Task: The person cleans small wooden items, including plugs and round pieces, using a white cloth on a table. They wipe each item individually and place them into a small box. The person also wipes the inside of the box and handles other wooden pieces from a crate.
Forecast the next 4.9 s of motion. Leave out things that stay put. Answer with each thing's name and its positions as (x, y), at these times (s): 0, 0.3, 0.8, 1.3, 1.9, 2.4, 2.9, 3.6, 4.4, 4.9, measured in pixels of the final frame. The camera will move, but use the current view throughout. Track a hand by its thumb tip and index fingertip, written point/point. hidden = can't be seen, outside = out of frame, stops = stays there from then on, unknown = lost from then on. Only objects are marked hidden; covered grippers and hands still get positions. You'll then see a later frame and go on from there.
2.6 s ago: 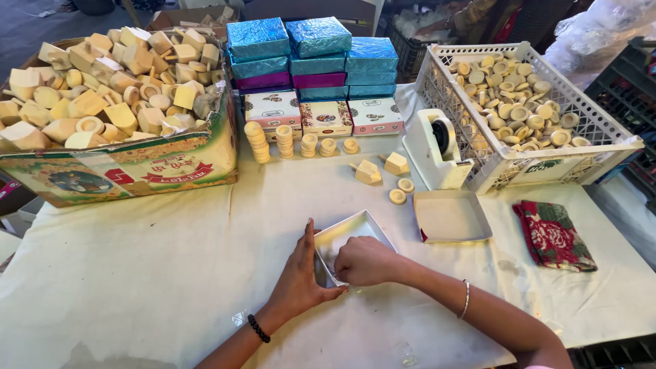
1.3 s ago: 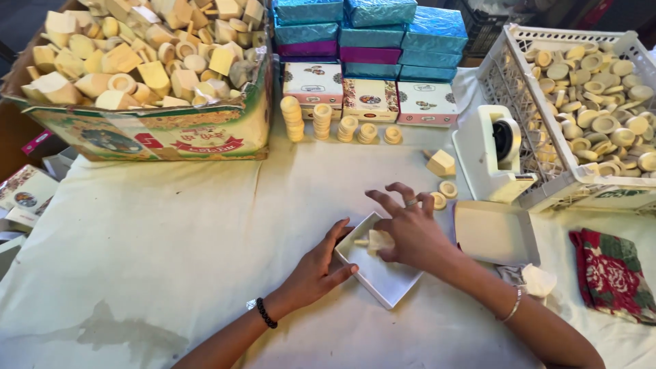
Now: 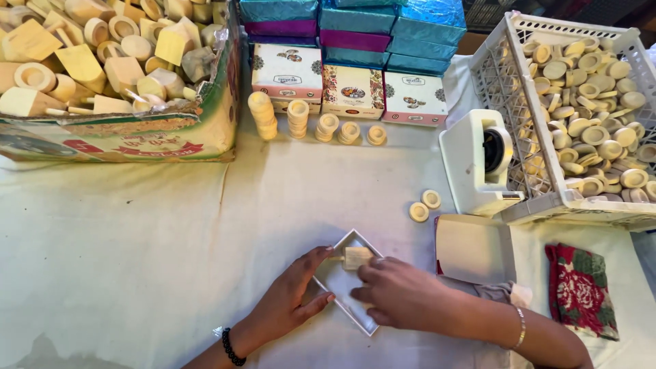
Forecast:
small white box base: (354, 282) (350, 279) (365, 292) (366, 300) (364, 302) (363, 294) (354, 282) stops
floral box lid with pink edge: (475, 251) (475, 251) (475, 251) (475, 251) (475, 251) (475, 251) (475, 251) (475, 251) (475, 251) (449, 237)
wooden plug with peg: hidden (359, 304) (372, 319) (375, 320) (367, 311) stops
round wooden piece: (418, 212) (418, 212) (416, 201) (410, 213) (346, 284) (341, 282) (337, 279) (332, 287) stops
round wooden piece: (432, 199) (432, 199) (428, 204) (423, 211) (405, 248) (387, 284) hidden hidden (383, 290) (376, 292)
left hand: (330, 297)/(326, 248) (329, 299)/(326, 250) (355, 335)/(361, 298) (373, 332)/(390, 317) (338, 333)/(330, 242) (335, 335)/(333, 303) (334, 318)/(332, 301) (328, 319)/(327, 299) (331, 323)/(326, 300) (329, 313)/(331, 292)
right hand: (373, 317)/(356, 297) (361, 327)/(353, 297) (414, 215)/(411, 195) (406, 228)/(414, 212) (352, 301)/(344, 288) (391, 307)/(382, 293) (383, 294)/(385, 288) (378, 288)/(365, 281) (400, 291)/(377, 284) (429, 248)/(413, 234)

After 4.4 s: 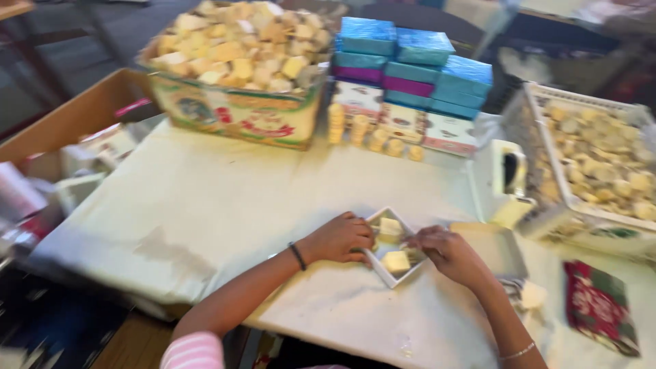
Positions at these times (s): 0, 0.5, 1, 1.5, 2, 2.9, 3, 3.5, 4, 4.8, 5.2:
floral box lid with pink edge: (490, 251) (471, 227) (397, 222) (401, 246) (403, 252) (395, 250) (392, 249) (382, 241) (388, 227) (407, 109) (407, 113)
left hand: (366, 269)/(365, 252) (366, 262)/(370, 246) (371, 262)/(373, 200) (377, 273)/(394, 232) (386, 267)/(402, 238) (220, 178)/(224, 163) (209, 177)/(213, 163) (210, 169)/(211, 165) (206, 167)/(209, 154) (228, 176)/(229, 159) (212, 168)/(210, 155)
right hand: (425, 252)/(408, 243) (454, 229)/(442, 217) (463, 229)/(422, 219) (518, 248)/(474, 242) (412, 249)/(404, 223) (411, 247)/(406, 223) (409, 245)/(403, 221) (379, 280)/(391, 224) (400, 262)/(383, 213) (419, 131)/(414, 101) (419, 135)/(413, 105)

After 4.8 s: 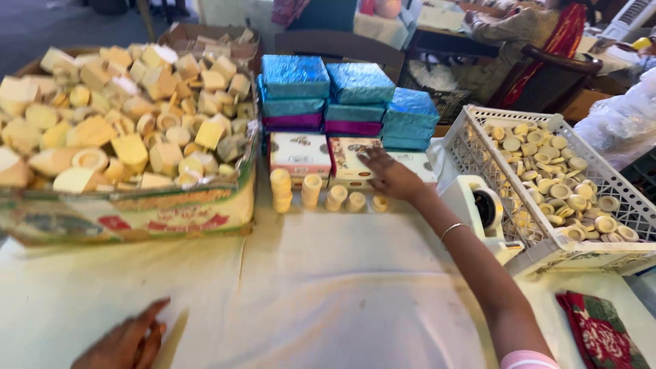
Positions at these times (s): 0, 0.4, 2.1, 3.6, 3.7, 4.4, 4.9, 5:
yellowish wooden plug with peg: hidden hidden hidden hidden hidden (338, 216) (341, 335) (341, 335)
left hand: (145, 312)/(141, 286) (117, 292)/(110, 274) unknown
right hand: (374, 182)/(362, 151) (375, 186)/(361, 155) (417, 302)/(406, 278) (417, 297)/(406, 272) (417, 296)/(405, 271) (416, 301)/(405, 278) stops

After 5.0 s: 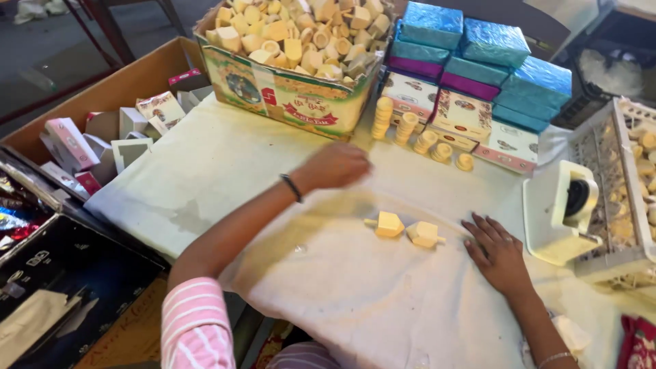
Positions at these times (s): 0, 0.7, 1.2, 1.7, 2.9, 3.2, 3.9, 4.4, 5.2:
left hand: (362, 177)/(360, 173) (245, 143)/(246, 141) (368, 220)/(384, 193) (418, 249)/(435, 235) (421, 249)/(438, 233) stops
right hand: (469, 246)/(467, 224) (469, 245)/(468, 222) outside outside outside outside outside outside outside

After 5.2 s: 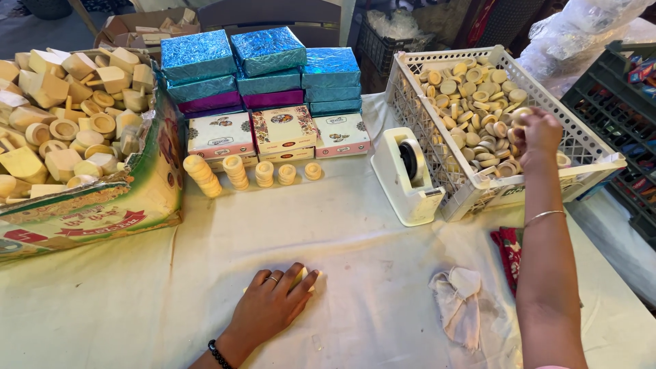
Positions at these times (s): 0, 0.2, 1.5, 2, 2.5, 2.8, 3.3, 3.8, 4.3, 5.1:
pale wooden plug with peg: (305, 277) (304, 276) (299, 291) (298, 292) (299, 291) (301, 289) (300, 289) (289, 286) (277, 283) (277, 283)
round wooden piece: (521, 117) (548, 118) (343, 286) (343, 286) (344, 285) (344, 285) (343, 284) (341, 290) stops
left hand: (307, 295)/(312, 273) (306, 294)/(311, 273) (305, 301)/(309, 280) (305, 302)/(309, 279) (305, 302)/(309, 279) (305, 301)/(310, 278) (306, 300)/(310, 278) (317, 309)/(321, 283) (371, 310)/(386, 286) (360, 299)/(370, 284)
right hand: (522, 116)/(525, 109) (553, 117)/(548, 114) (346, 298)/(340, 275) (346, 296)/(338, 273) (347, 295)/(340, 274) (346, 296)/(340, 274) (347, 295)/(340, 274) (363, 293)/(352, 268) (403, 242)/(394, 219) (469, 136)/(482, 113)

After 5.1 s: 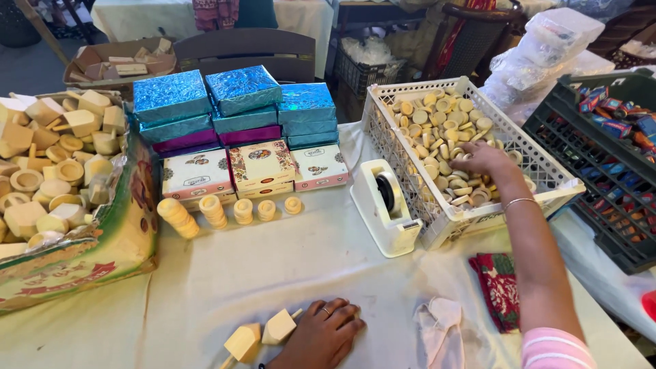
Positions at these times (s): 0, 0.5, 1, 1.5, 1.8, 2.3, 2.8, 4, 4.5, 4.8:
white cloth: (440, 330) (440, 330) (440, 330) (446, 357) (416, 328) (367, 245) (315, 317) stops
round wooden piece: (330, 338) (330, 338) (330, 338) (322, 344) (315, 354) (309, 356) hidden (306, 349) stops
left hand: (351, 343)/(360, 327) (351, 335)/(365, 311) (313, 313)/(315, 292) (326, 357)/(320, 331) (314, 368)/(310, 338) outside/(306, 343) (303, 351)/(299, 320) (307, 362)/(305, 340) stops
right hand: (449, 166)/(460, 143) (452, 192)/(444, 178) (465, 192)/(465, 179) (431, 327)/(446, 313) (422, 296)/(420, 288) (383, 205)/(379, 206) (317, 339)/(310, 337) (318, 350)/(309, 336) (316, 349)/(309, 332) (319, 343)/(313, 322)

